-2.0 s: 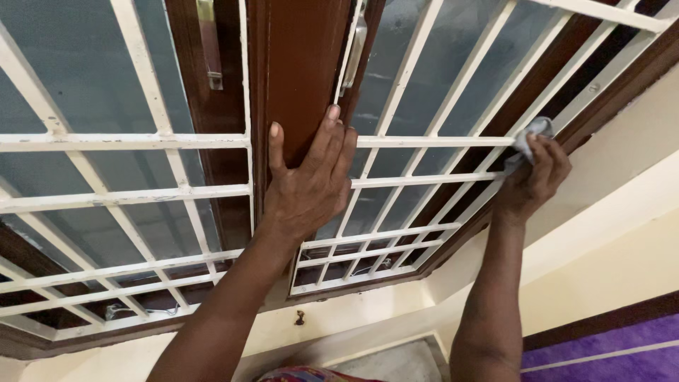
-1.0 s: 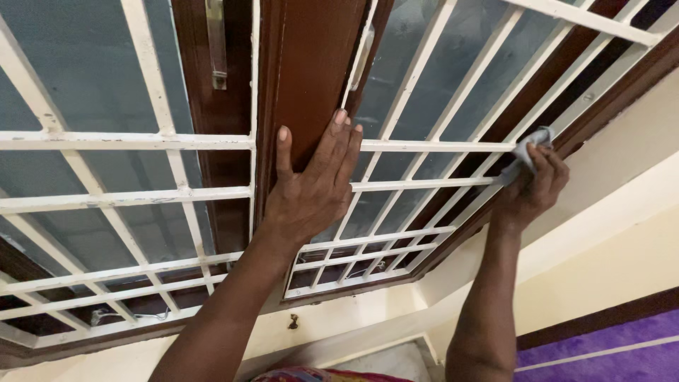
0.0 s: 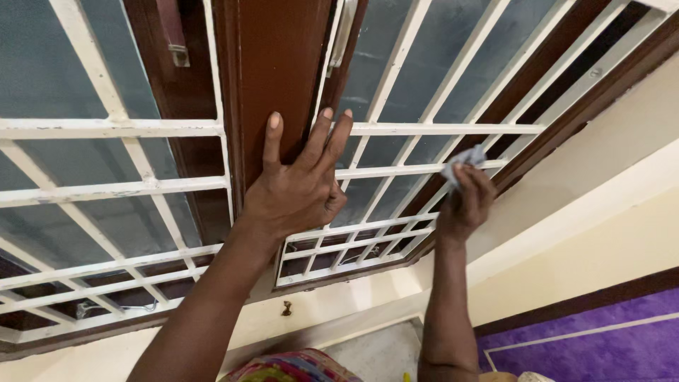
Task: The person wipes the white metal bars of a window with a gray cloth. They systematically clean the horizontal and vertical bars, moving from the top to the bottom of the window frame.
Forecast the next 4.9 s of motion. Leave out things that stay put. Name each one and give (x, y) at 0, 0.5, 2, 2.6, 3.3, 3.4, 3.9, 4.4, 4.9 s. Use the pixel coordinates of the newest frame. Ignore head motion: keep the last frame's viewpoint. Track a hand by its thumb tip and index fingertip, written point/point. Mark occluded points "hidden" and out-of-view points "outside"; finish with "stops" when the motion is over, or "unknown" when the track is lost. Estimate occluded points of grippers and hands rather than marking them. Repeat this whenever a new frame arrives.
gray cloth: (463, 166) (439, 170) (316, 236) (416, 232) (431, 240) (406, 243) (383, 252) (319, 250) (431, 232)
left hand: (334, 175)/(308, 178) (329, 179)/(316, 155) (298, 251)/(290, 232) (298, 263)/(311, 244) (293, 260)/(313, 239) (296, 256)/(314, 238) (294, 260)/(315, 241) (294, 265)/(312, 240) (303, 271)/(314, 241)
right hand: (457, 176)/(456, 168) (428, 174)/(436, 168) (327, 257)/(316, 246) (416, 245)/(414, 230) (431, 260)/(426, 243) (408, 254)/(404, 244) (392, 261)/(384, 247) (318, 273)/(310, 262) (433, 247)/(430, 234)

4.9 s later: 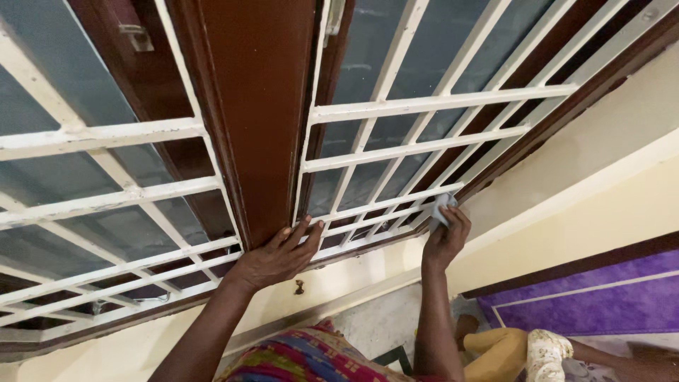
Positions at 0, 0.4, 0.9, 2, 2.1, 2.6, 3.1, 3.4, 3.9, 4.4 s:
gray cloth: (443, 208) (325, 219) (449, 192) (391, 151) (364, 153) (516, 134) (426, 159) (537, 124) (587, 181) (540, 151)
left hand: (312, 257)/(321, 228) (313, 243)/(309, 213) (309, 243)/(314, 215) (329, 173)/(334, 132) (327, 166)/(323, 136) (333, 167)/(320, 164) (329, 166)/(323, 150) (332, 167)/(338, 135) (515, 169)/(536, 130) (511, 177)/(537, 141)
right hand: (445, 223)/(442, 210) (328, 241)/(322, 231) (453, 216)/(452, 195) (402, 170)/(389, 162) (360, 171)/(347, 167) (512, 160)/(517, 136) (417, 165)/(422, 169) (535, 156)/(540, 130) (547, 155)/(549, 154) (481, 123)/(488, 116)

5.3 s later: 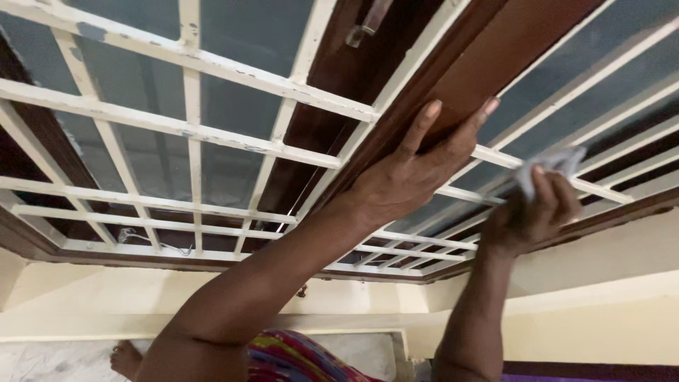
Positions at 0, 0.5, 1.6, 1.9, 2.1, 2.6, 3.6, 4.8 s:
gray cloth: (548, 169) (609, 196) (606, 188) (494, 145) (536, 165) (527, 198) (492, 202) outside
left hand: (454, 160)/(461, 120) (454, 157)/(448, 125) (449, 159)/(441, 129) (443, 162)/(451, 124) (445, 164)/(448, 127) (447, 162)/(467, 136) (437, 165)/(476, 143) outside
right hand: (524, 180)/(534, 175) (593, 198)/(608, 192) (587, 194)/(599, 186) (461, 161)/(467, 157) (515, 168)/(524, 171) (513, 208)/(517, 203) (450, 189)/(460, 186) outside

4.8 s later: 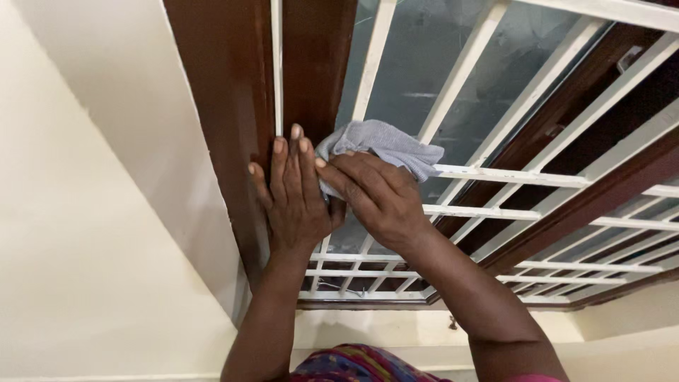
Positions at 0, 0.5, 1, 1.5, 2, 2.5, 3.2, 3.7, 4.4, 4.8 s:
gray cloth: (377, 149) (565, 176) (387, 160) (494, 168) (486, 167) (360, 201) (424, 211) (470, 216) (362, 211) (508, 227)
left hand: (329, 179)/(302, 142) (325, 181)/(330, 147) (322, 187)/(318, 153) (333, 191)/(323, 150) (322, 201)/(321, 175) (307, 217)/(306, 196) (311, 216)/(307, 202) (308, 217)/(302, 199) (306, 227)/(311, 188) (313, 221)/(305, 205)
right hand: (340, 182)/(324, 165) (532, 181)/(537, 184) (351, 189)/(343, 179) (449, 183)/(459, 183) (454, 178)/(460, 174) (335, 229)/(325, 216) (388, 219)/(386, 208) (436, 218)/(441, 212) (346, 226)/(334, 212) (492, 222)/(505, 221)

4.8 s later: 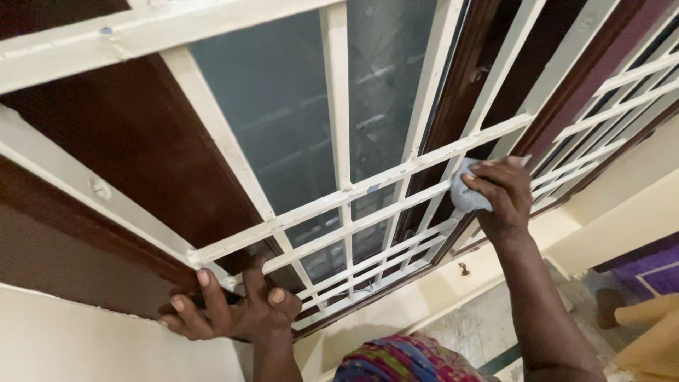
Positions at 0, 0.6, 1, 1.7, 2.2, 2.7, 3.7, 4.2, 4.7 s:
gray cloth: (473, 185) (319, 253) (443, 214) (305, 300) (420, 243) (327, 292) (323, 310) (430, 256) (325, 306)
left hand: (273, 292)/(262, 267) (273, 314)/(262, 257) (275, 293)/(254, 285) (280, 315)/(277, 302) (276, 314)/(279, 298) (281, 328)/(278, 303) (295, 333)/(294, 309) (301, 332)/(302, 304) (297, 334)/(295, 307)
right hand: (456, 184)/(468, 182) (319, 257)/(306, 256) (434, 216)/(442, 215) (311, 309)/(288, 305) (419, 256)/(410, 246) (334, 295)/(318, 291) (329, 314)/(308, 310) (439, 264)/(422, 253) (339, 315)/(314, 309)

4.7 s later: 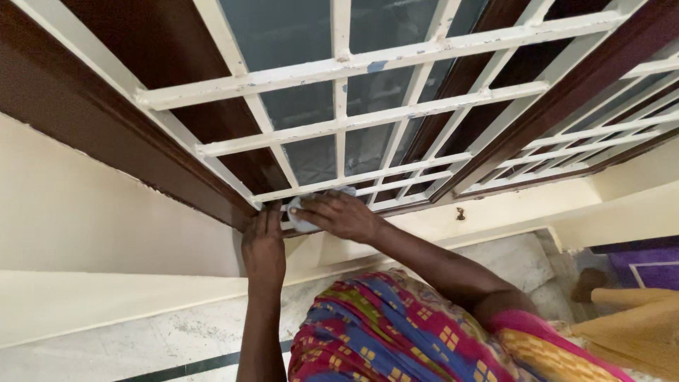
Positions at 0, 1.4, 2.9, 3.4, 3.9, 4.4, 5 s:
gray cloth: (309, 210) (404, 192) (315, 211) (388, 196) (375, 196) (316, 207) (422, 185)
right hand: (321, 222)/(297, 211) (411, 197)/(390, 187) (326, 219)/(301, 205) (399, 203)/(375, 190) (383, 205)/(362, 191) (330, 216)/(303, 201) (431, 194)/(414, 180)

